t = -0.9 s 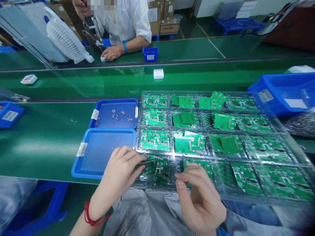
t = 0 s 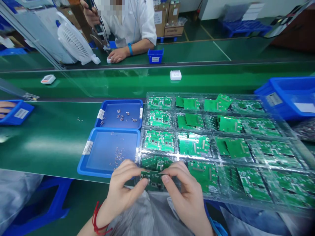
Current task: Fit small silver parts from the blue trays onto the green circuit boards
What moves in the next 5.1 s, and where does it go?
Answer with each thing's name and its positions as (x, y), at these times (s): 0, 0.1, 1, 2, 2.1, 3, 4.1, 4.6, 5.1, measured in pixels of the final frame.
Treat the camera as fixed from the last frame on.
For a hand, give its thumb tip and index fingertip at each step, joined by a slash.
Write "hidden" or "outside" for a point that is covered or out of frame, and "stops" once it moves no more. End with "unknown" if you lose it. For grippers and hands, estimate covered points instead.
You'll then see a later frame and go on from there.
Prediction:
green circuit board: (153, 181) (153, 182) (168, 167) (162, 158) (158, 158) (154, 163) (150, 175) (153, 181) (151, 191)
small silver part: hidden hidden hidden (154, 165) (160, 170) (160, 176) hidden hidden hidden
left hand: (146, 178)/(147, 173) (145, 173)/(144, 180) (115, 131)/(116, 127) (155, 164)/(155, 162) (159, 170)/(158, 168) (159, 175)/(161, 173) (160, 180)/(158, 175) (160, 185)/(161, 183) (158, 193)/(160, 185)
right hand: (165, 172)/(163, 179) (164, 174)/(164, 179) (181, 171)/(183, 182) (172, 167)/(170, 174) (170, 169)/(168, 172) (162, 173)/(159, 175) (161, 177)/(161, 185) (160, 178)/(162, 194) (158, 186)/(163, 200)

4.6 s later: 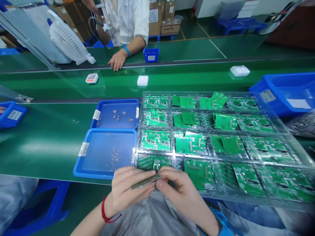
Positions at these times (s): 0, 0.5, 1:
green circuit board: (146, 182) (145, 191) (146, 172)
left hand: (154, 185)/(156, 183) (153, 193)/(155, 184) (146, 178)/(138, 186)
right hand: (155, 178)/(157, 193) (153, 186)/(159, 200) (164, 166)/(161, 169)

